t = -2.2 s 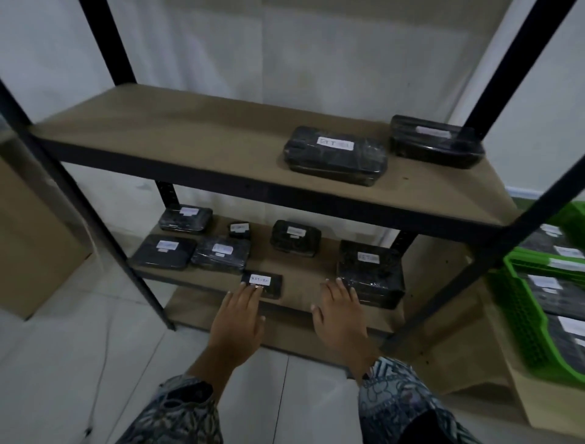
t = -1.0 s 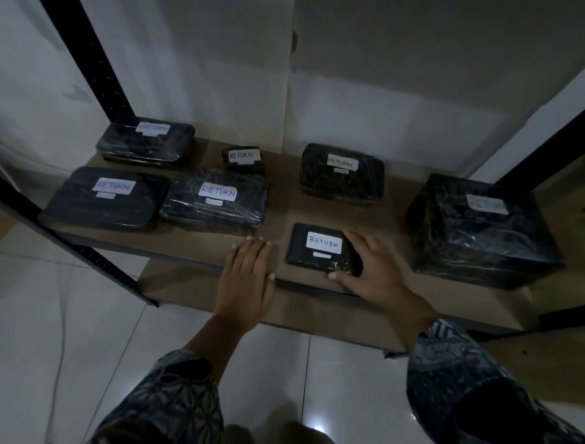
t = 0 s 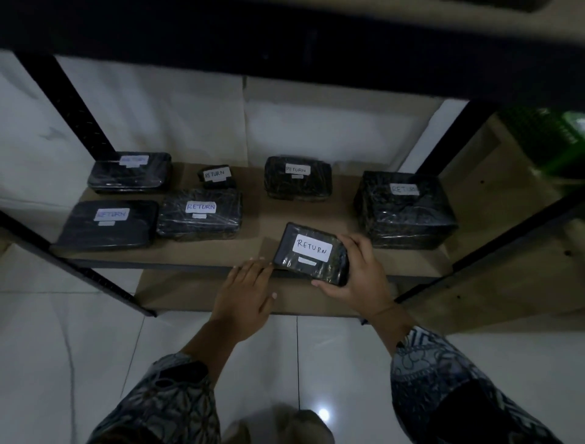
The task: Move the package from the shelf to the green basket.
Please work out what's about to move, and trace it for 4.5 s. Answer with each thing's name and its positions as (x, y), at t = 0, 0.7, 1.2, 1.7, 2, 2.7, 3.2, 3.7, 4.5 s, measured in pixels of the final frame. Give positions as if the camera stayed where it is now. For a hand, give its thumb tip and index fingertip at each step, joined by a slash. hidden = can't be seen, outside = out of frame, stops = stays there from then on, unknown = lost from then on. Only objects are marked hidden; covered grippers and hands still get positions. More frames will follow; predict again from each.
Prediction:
small flat black package: (311, 254) outside outside outside outside outside outside outside outside
left hand: (272, 293)/(266, 273) (555, 327)/(509, 266) outside outside outside outside outside outside outside
right hand: (312, 282)/(338, 236) outside outside outside outside outside outside outside outside

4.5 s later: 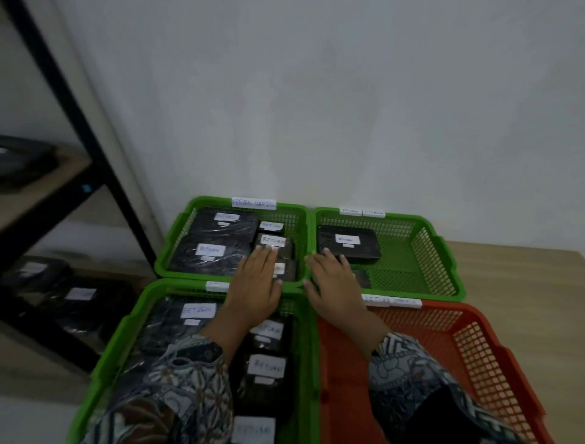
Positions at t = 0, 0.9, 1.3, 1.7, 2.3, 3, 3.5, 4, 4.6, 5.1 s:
thick rounded black package: (35, 274) (35, 274) (35, 274) (35, 274) (35, 274) (36, 274) (34, 275) (16, 286) outside outside
left hand: (280, 277)/(272, 251) outside outside outside outside outside outside outside outside outside
right hand: (303, 277)/(306, 253) outside outside outside outside/(12, 279) (39, 287)/(70, 271) (34, 294)/(60, 275) (13, 307)/(41, 275) outside outside

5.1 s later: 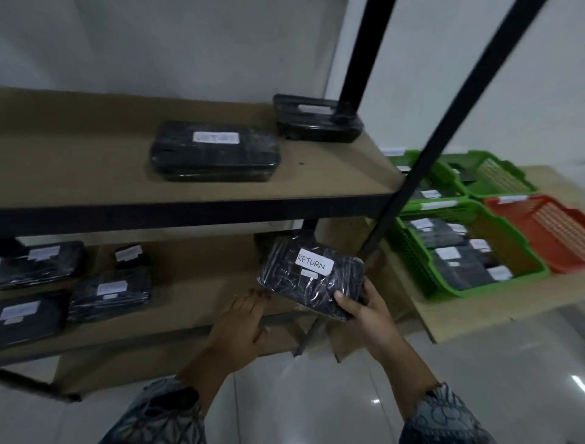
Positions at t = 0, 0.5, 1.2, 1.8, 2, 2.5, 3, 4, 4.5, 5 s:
thick rounded black package: (311, 276) (493, 277) (559, 216) (535, 220) (522, 226) (497, 226) (514, 221) (519, 222) stops
left hand: (266, 326)/(265, 300) (425, 305)/(412, 277) (510, 231)/(509, 210) (518, 221)/(503, 205) (520, 219)/(499, 207) (517, 220)/(493, 211) (523, 217)/(496, 204) (412, 314)/(383, 296) (284, 336)/(258, 313) (166, 330)/(139, 310)
right hand: (333, 296)/(345, 271) (526, 301)/(530, 280) outside (559, 223)/(557, 218) (546, 225)/(540, 219) (519, 222)/(518, 224) (532, 215)/(536, 205) (423, 301)/(406, 269) (303, 317)/(285, 288) (195, 307)/(182, 278)

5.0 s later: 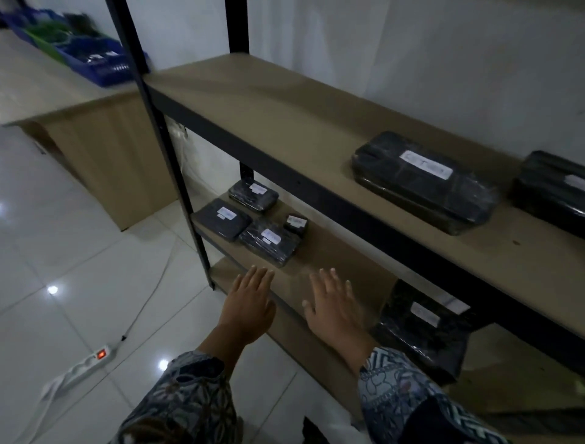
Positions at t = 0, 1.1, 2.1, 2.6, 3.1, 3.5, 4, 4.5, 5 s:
wide shiny wrapped black package: (270, 241) (267, 239) (282, 263) (289, 285) (395, 413) outside outside outside hidden
left hand: (276, 294)/(272, 264) (239, 264)/(246, 245) (240, 280)/(247, 267) (236, 279)/(250, 266) (317, 357)/(337, 336) outside outside outside outside
right hand: (305, 296)/(313, 266) (276, 245)/(290, 234) (288, 275)/(309, 263) (297, 306)/(326, 292) outside/(456, 440) outside outside unknown

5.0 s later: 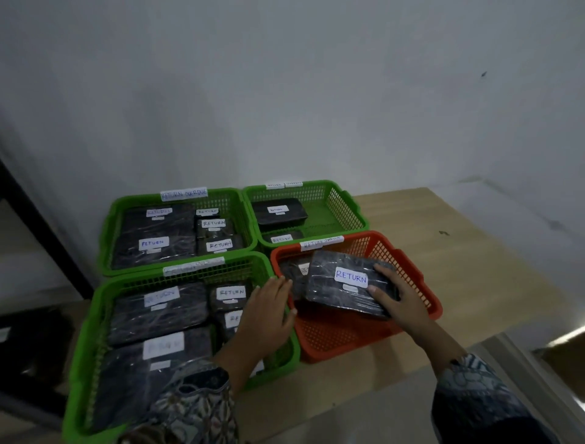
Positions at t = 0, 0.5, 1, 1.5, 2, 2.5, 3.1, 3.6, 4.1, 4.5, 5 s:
wide shiny wrapped black package: (350, 284) (347, 310) (336, 318) stops
left hand: (295, 304)/(289, 273) (303, 312)/(287, 280) (302, 312)/(285, 284) (302, 313)/(284, 278) (178, 363)/(165, 324) outside outside outside outside outside outside
right hand: (368, 288)/(372, 267) (362, 301)/(354, 283) (349, 315)/(344, 294) (342, 302)/(342, 278) (209, 350)/(209, 311) outside outside outside outside outside outside

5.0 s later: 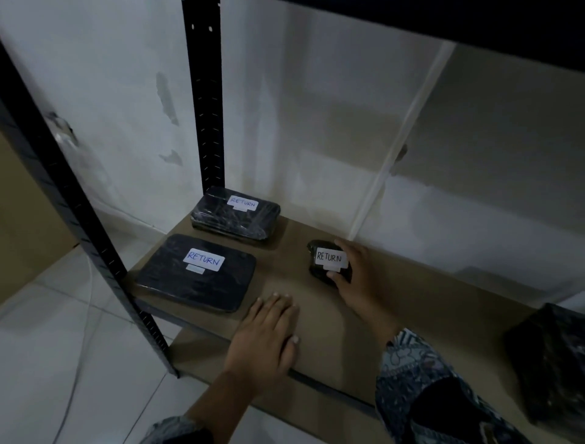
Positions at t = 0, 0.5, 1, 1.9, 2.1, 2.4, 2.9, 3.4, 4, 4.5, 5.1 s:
tiny black package: (329, 262) (329, 271) (478, 365) hidden hidden hidden hidden hidden outside outside hidden
left hand: (293, 337)/(292, 312) (293, 339)/(289, 316) (345, 409)/(341, 351) unknown
right hand: (330, 272)/(335, 240) (325, 279)/(343, 256) (462, 381)/(487, 337) unknown

